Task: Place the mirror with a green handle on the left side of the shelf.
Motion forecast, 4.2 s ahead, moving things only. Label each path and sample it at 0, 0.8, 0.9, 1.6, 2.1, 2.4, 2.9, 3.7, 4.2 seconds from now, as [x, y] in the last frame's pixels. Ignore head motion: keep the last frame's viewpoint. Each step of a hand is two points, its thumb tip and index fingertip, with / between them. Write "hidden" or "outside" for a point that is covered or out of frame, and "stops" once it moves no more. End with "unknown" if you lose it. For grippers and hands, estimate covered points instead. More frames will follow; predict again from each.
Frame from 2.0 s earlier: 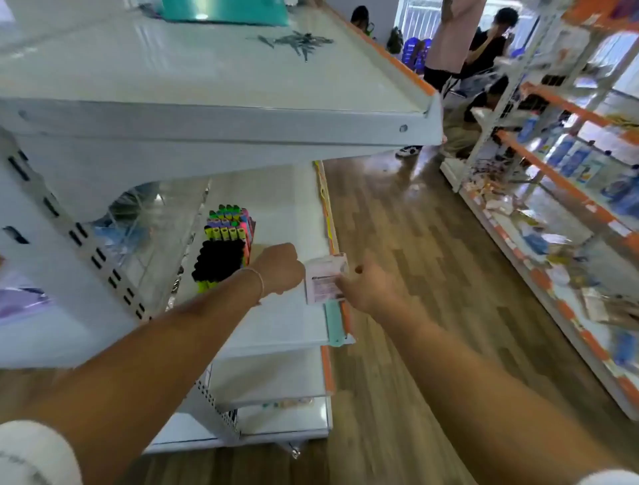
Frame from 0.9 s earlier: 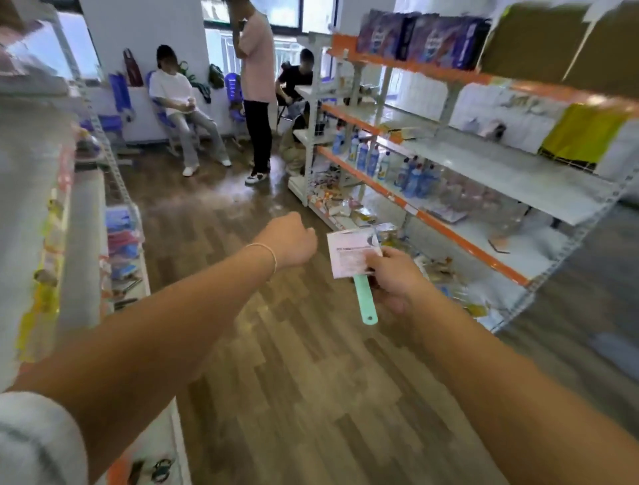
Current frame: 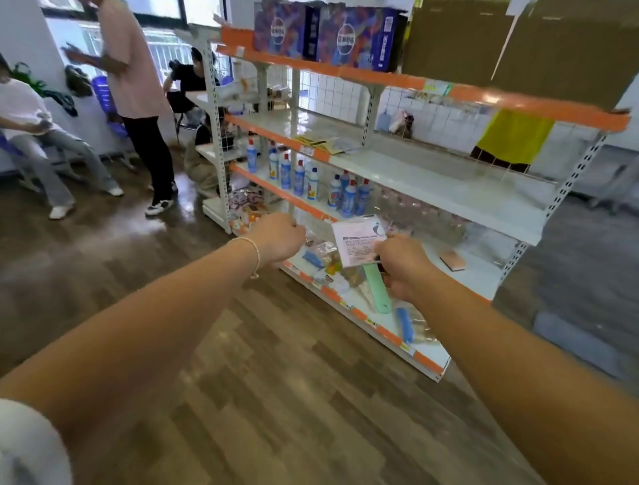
square mirror with green handle: [363, 250] [327, 172] [324, 163] [300, 139] [293, 123] [296, 123] [301, 114] [290, 116] [278, 123]
left hand: [300, 227]/[296, 243] [282, 156]/[277, 165] [280, 147]/[276, 156] [272, 129]/[270, 135] [274, 114]/[274, 120] [280, 116]/[281, 121] [293, 111]/[295, 114] [286, 112]/[285, 115] [275, 118]/[274, 120]
right hand: [379, 250]/[367, 236] [336, 167]/[333, 163] [333, 160]/[328, 155] [309, 137]/[303, 135] [299, 121]/[296, 120] [301, 122]/[299, 120] [306, 113]/[304, 111] [294, 116]/[293, 114] [289, 127]/[290, 127]

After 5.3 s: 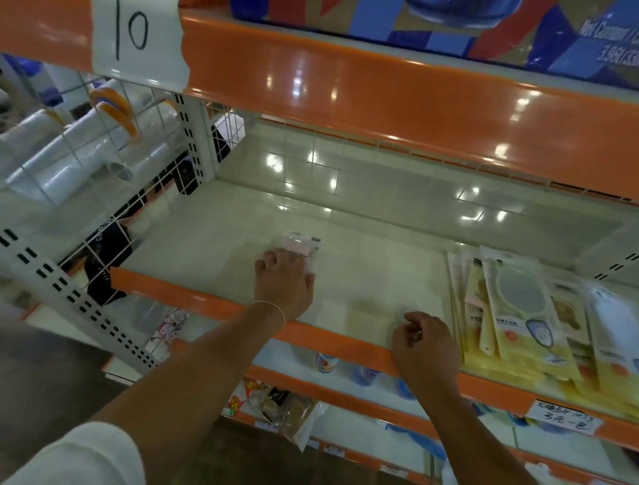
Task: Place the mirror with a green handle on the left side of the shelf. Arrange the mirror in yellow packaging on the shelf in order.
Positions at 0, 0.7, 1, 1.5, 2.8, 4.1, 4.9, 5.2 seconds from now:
square mirror with green handle: [298, 248] [285, 250] [279, 260] stops
oval mirror in yellow packaging: [525, 312] [525, 312] [525, 312] [524, 309] [533, 299] [416, 281] [423, 279] [425, 279]
left hand: [309, 274]/[297, 261] [301, 278]/[278, 267] [373, 275]/[358, 258] [481, 308]/[470, 308] [480, 291]/[482, 298] [408, 293]/[396, 268] [454, 320]/[448, 301] [478, 320]/[470, 297]
right hand: [405, 327]/[405, 315] [403, 330]/[404, 319] [428, 323]/[427, 311] [517, 334]/[550, 330] [538, 313]/[553, 311] [454, 318]/[460, 309] [483, 329]/[482, 314] [503, 328]/[501, 315]

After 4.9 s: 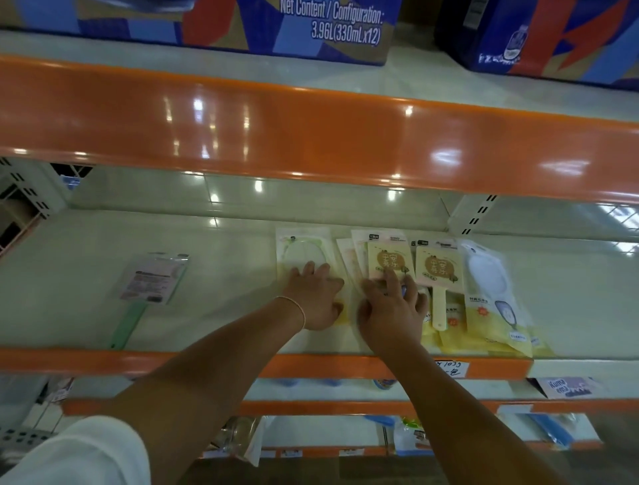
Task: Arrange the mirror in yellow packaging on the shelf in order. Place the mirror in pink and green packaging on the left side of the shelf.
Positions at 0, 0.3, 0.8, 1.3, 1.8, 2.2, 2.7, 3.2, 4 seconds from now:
oval mirror in yellow packaging: [308, 270] [309, 270] [308, 275] [308, 275] [317, 275] [382, 293] [394, 299] [388, 302] [388, 302]
square cream mirror in pink packaging: [390, 266] [390, 266] [390, 266] [390, 266] [390, 266] [390, 266] [447, 263] [406, 252] [240, 261]
left hand: [339, 304]/[335, 286] [360, 298]/[355, 278] [405, 295]/[396, 269] [394, 283]/[388, 260] [330, 288]/[321, 263] [392, 307]/[384, 277] [420, 296]/[404, 277] [415, 254]/[396, 269] [186, 260]/[194, 266]
right hand: [367, 306]/[367, 291] [384, 301]/[383, 288] [422, 298]/[421, 285] [434, 299]/[433, 283] [384, 299]/[388, 279] [418, 304]/[422, 286] [463, 298]/[475, 287] [435, 282]/[434, 297] [198, 317]/[206, 335]

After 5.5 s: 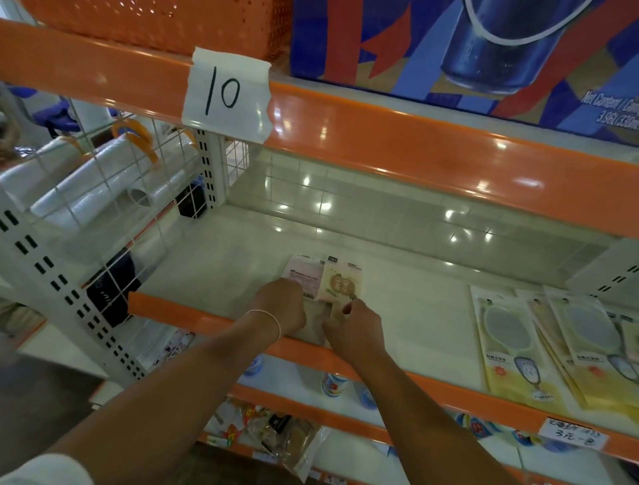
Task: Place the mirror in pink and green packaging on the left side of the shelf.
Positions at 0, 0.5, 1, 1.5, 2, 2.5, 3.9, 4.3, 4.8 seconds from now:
square mirror with green handle: [302, 277] [291, 250] [292, 279] [288, 281] [288, 278] [281, 278] stops
square cream mirror in pink packaging: [339, 288] [336, 290] [333, 290] [329, 290] [329, 291] [327, 286] stops
square cream mirror in pink packaging: [631, 342] [631, 342] [631, 342] [631, 342] [631, 342] [631, 342] outside [564, 314] [416, 296]
left hand: [294, 306]/[293, 300] [279, 282]/[278, 284] [291, 300]/[278, 299] [281, 305]/[274, 299] [275, 306]/[274, 302] [391, 288]/[376, 282] [626, 355]/[606, 331] [538, 321]/[523, 299] [392, 294]/[383, 281]
right hand: [328, 317]/[343, 310] [324, 317]/[341, 309] [318, 319]/[333, 309] [314, 322]/[326, 321] [312, 324]/[322, 317] [416, 312]/[416, 308] outside [585, 344]/[586, 327] [422, 318]/[423, 301]

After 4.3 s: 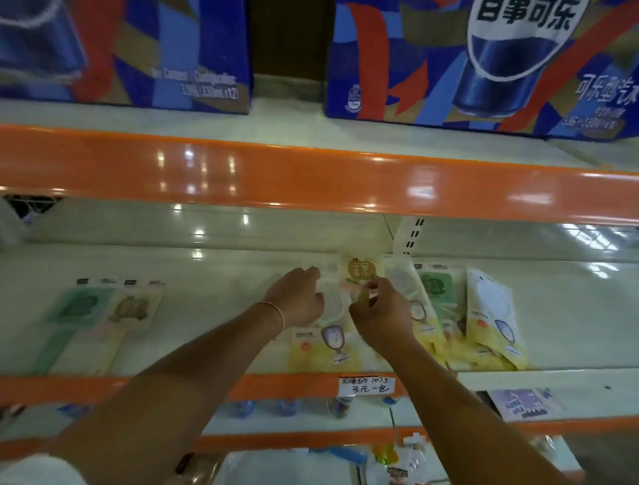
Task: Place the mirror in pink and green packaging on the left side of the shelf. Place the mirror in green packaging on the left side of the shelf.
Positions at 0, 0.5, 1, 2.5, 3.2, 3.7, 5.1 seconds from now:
square cream mirror in pink packaging: [361, 277] [201, 296] [155, 313] [118, 310] [125, 312] stops
square mirror with green handle: [438, 293] [438, 293] [438, 293] [438, 293] [438, 293] [438, 293] [458, 275]
oval mirror in yellow packaging: [411, 300] [411, 300] [411, 300] [411, 300] [411, 300] [411, 300] [392, 303]
left hand: [322, 290]/[317, 272] [175, 300]/[177, 288] [126, 313]/[126, 316] [97, 323]/[99, 305] [185, 296]/[193, 279] [330, 292]/[331, 278] [391, 306]/[393, 292]
right hand: [359, 301]/[365, 284] [208, 316]/[219, 298] [155, 335]/[174, 323] [87, 334]/[111, 337] [239, 311]/[251, 297] [400, 304]/[409, 292] [454, 293]/[456, 294]

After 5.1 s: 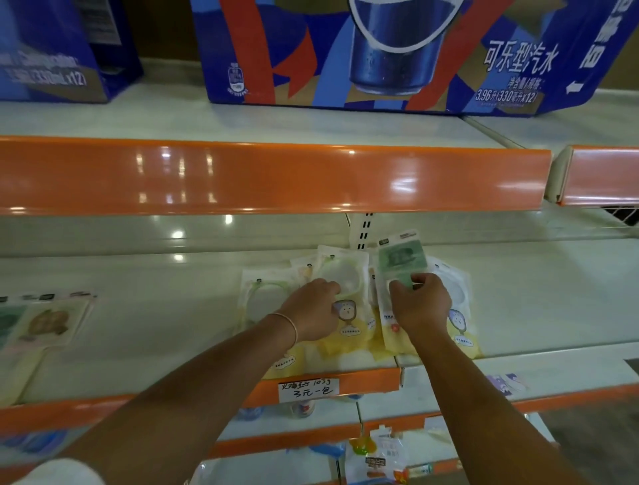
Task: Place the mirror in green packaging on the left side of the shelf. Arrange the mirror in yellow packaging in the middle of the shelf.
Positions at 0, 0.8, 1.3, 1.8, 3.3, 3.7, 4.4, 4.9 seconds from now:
square mirror with green handle: [403, 266] [157, 291] [5, 328] outside outside stops
oval mirror in yellow packaging: [342, 298] [343, 296] [343, 296] [343, 296] [340, 291] [356, 297] [281, 307] [266, 319]
left hand: [333, 304]/[338, 288] [88, 319]/[103, 301] outside outside [304, 302]/[312, 289] [313, 296]/[318, 287] [237, 295]/[245, 301] [236, 312]/[231, 313]
right hand: [398, 285]/[401, 286] [142, 315]/[160, 304] outside outside [323, 312]/[353, 284] [353, 301]/[370, 276] [260, 319]/[285, 294] [269, 324]/[282, 311]

